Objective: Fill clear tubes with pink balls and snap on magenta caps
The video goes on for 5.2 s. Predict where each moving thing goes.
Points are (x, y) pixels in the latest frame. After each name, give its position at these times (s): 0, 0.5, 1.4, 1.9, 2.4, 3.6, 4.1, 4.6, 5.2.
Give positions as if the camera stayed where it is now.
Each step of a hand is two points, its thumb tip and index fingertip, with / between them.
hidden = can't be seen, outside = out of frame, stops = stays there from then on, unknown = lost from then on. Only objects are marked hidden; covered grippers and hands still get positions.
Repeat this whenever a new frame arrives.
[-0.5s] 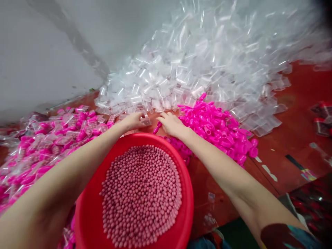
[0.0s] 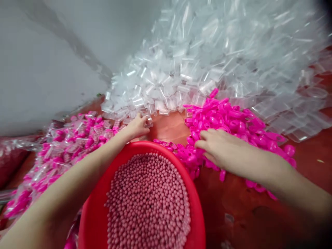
empty clear tube: (148, 121) (145, 134) (128, 195) (130, 202) hidden hidden hidden hidden hidden
handful of empty clear tubes: hidden hidden (161, 100) (128, 164) (142, 188) stops
empty clear tube: hidden hidden hidden hidden hidden (197, 98) (166, 135) (152, 194) (152, 194)
empty clear tube: hidden hidden hidden hidden hidden hidden (182, 100) (164, 133) (160, 204)
left hand: (147, 129)/(148, 123) (149, 124)/(153, 118) (140, 164)/(143, 150) (148, 101)/(148, 107) (203, 117)/(195, 111) (191, 112)/(190, 106) (190, 108)/(183, 101) (161, 145)/(161, 138) (188, 119)/(194, 115)
right hand: (200, 148)/(200, 152) (170, 117)/(165, 111) (157, 106)/(152, 104) (126, 177)/(116, 169) (200, 111)/(196, 110) (198, 105)/(197, 101) (176, 170)/(174, 151) (216, 120)/(212, 125) (207, 106)/(205, 103)

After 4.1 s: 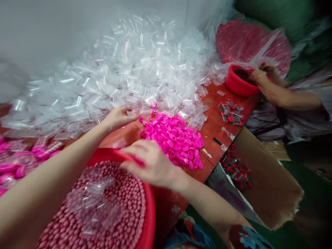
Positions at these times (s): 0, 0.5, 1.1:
empty clear tube: (120, 145) (107, 212) (107, 212)
empty clear tube: (133, 113) (119, 144) (119, 222)
left hand: (138, 118)/(133, 114) (113, 149)/(113, 145) (140, 128)/(145, 125)
right hand: (126, 161)/(125, 150) (157, 125)/(157, 129) (153, 116)/(152, 115)

